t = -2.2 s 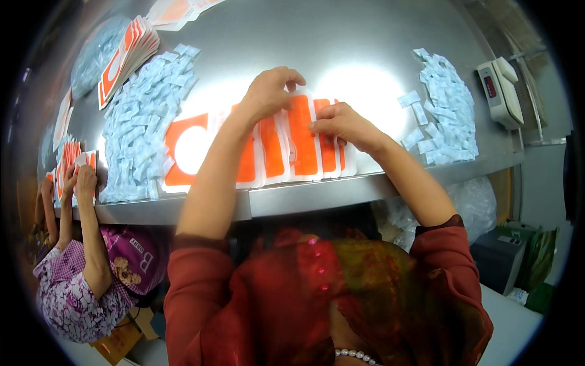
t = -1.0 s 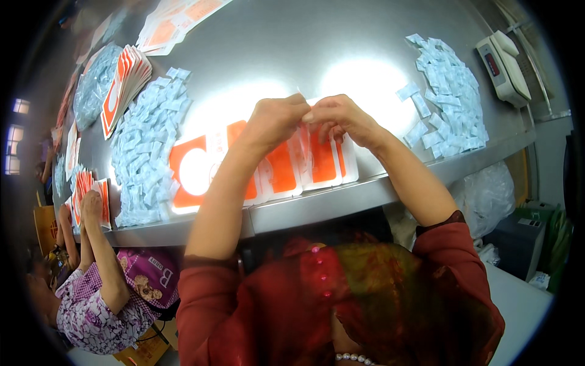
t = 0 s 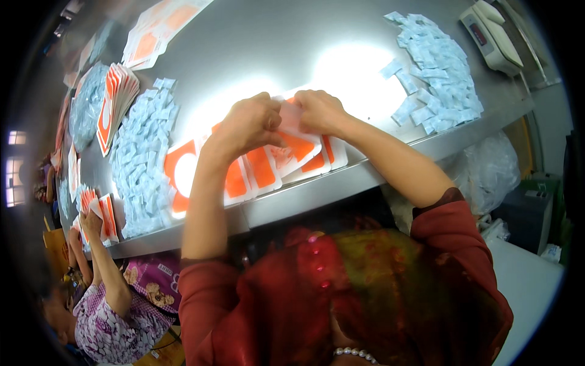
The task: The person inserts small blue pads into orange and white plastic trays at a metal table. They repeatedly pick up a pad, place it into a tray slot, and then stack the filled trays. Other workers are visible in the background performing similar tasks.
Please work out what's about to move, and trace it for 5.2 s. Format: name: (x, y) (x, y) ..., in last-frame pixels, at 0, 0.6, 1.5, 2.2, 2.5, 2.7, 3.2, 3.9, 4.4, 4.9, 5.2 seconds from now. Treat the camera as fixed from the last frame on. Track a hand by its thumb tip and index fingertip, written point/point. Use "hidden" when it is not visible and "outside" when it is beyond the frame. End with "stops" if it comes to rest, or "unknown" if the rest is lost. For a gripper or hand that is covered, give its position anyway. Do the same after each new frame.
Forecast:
orange and white plastic pouch: (285, 146) (277, 152) (259, 153) hidden hidden hidden hidden hidden hidden hidden hidden
orange and white plastic pouch: (313, 165) (313, 165) (313, 165) (283, 144) (266, 149) (264, 150) (270, 152) (282, 151) (282, 148) (284, 146) (283, 138)
left hand: (281, 144)/(264, 130) (277, 145)/(254, 134) (273, 142)/(272, 109) (276, 118)/(279, 93) (267, 121)/(269, 94) (263, 121)/(265, 91) (275, 120)/(294, 97) (294, 113)/(301, 93) (293, 109)/(294, 101) (289, 111)/(282, 104) (276, 119)/(278, 107)
right hand: (305, 123)/(300, 114) (407, 111)/(404, 107) (280, 146)/(275, 140) (297, 105)/(302, 112) (287, 117)/(287, 123) (283, 133)/(289, 137) (289, 112)/(298, 122) (296, 107)/(304, 115) (299, 110)/(304, 116) (289, 116)/(299, 121) (293, 103)/(304, 110)

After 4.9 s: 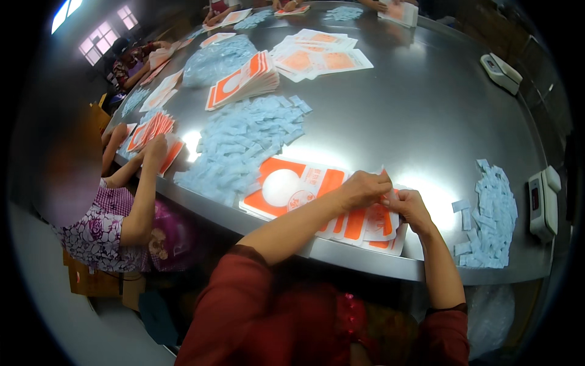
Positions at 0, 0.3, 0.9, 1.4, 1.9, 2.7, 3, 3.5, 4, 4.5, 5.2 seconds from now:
orange and white plastic pouch: (377, 218) (375, 210) (359, 207) (365, 205) (370, 210) (370, 209) (356, 203) (329, 197) (329, 204) (324, 195) hidden
orange and white plastic pouch: hidden (380, 235) (380, 235) (380, 235) (380, 235) (380, 235) (380, 235) (380, 235) (380, 235) (380, 235) (361, 210)
small blue sachet: (461, 205) (461, 205) (461, 205) (442, 201) (416, 196) hidden hidden hidden hidden hidden hidden
small blue sachet: (466, 220) (466, 220) (466, 220) (466, 220) (466, 220) (466, 220) (466, 220) (464, 220) (462, 220) (443, 206) (443, 206)
left hand: (385, 195)/(385, 188) (373, 195)/(382, 188) (362, 207)/(355, 189) (368, 207)/(358, 196) (369, 208)/(360, 198) (383, 210)/(394, 189) (390, 193)/(393, 184) (360, 193)/(354, 192) (355, 191)/(351, 190) (363, 198)/(367, 180) (374, 188)/(388, 176)
right hand: (386, 199)/(387, 207) (391, 192)/(395, 201) (394, 195)/(396, 197) (441, 190)/(442, 180) (416, 184)/(411, 184) (389, 210)/(388, 202) (374, 201)/(369, 193) (448, 194)/(457, 191) (460, 221)/(468, 212) (402, 201)/(405, 201) (385, 202)/(386, 207)

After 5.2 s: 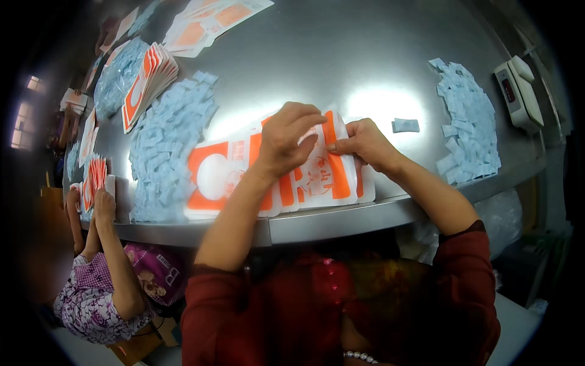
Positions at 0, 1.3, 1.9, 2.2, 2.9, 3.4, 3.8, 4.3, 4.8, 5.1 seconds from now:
orange and white plastic pouch: (309, 165) (311, 167) (318, 164) (320, 167) (319, 161) (279, 168) hidden hidden hidden hidden
orange and white plastic pouch: hidden (353, 186) (353, 186) (353, 186) (353, 186) (353, 186) (353, 186) (325, 163) (324, 160) (320, 160)
left hand: (313, 136)/(323, 118) (326, 171)/(315, 158) (324, 171)/(298, 161) (323, 170)/(304, 162) (331, 164)/(323, 128) (327, 143)/(316, 138) (318, 143)/(315, 128) (314, 139)/(308, 123) (315, 132)/(308, 124) (310, 130)/(304, 123)
right hand: (332, 147)/(337, 151) (338, 153)/(342, 150) (382, 125)/(380, 109) (402, 134)/(401, 128) (341, 172)/(335, 134) (296, 177)/(286, 170) (364, 129)/(359, 132) (361, 126)/(357, 117) (351, 147)/(350, 149) (347, 159)/(353, 167)

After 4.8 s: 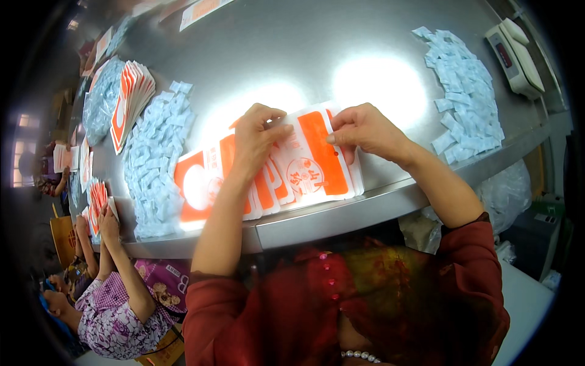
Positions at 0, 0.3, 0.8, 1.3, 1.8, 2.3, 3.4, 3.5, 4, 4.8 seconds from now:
orange and white plastic pouch: (297, 162) (295, 162) (305, 170) (307, 160) (312, 176) (318, 171) (313, 173) (311, 177) (297, 176) hidden
left hand: (293, 128)/(284, 120) (287, 127)/(280, 119) (307, 153)/(322, 135) (308, 147)/(314, 146) (325, 166)/(328, 151) (326, 162)/(309, 157) (319, 169)/(293, 161) (319, 170)/(294, 161) (326, 165)/(328, 131) (305, 149)/(296, 145)
right hand: (331, 140)/(331, 141) (329, 152)/(338, 160) (320, 145)/(328, 150) (333, 134)/(348, 138) (331, 156)/(331, 150) (342, 138)/(345, 139) (383, 116)/(380, 117) (338, 132)/(344, 118) (356, 164)/(338, 130) (394, 108)/(394, 95)

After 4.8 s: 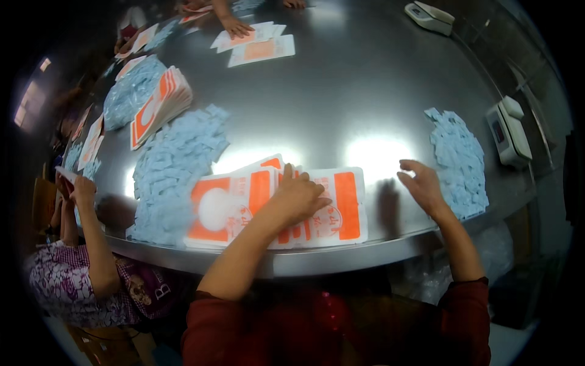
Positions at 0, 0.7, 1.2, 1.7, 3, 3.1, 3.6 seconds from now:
left hand: (324, 199)/(315, 195) (312, 196)/(312, 191) (311, 200)/(314, 193) (309, 195)/(315, 188) (330, 210)/(320, 203) (326, 207)/(316, 200) (323, 208)/(309, 201)
right hand: (402, 175)/(404, 164) (411, 184)/(414, 175) (360, 190)/(361, 184) (346, 207)/(350, 212) (348, 194)/(348, 196) (345, 190)/(347, 194) (432, 140)/(439, 139)

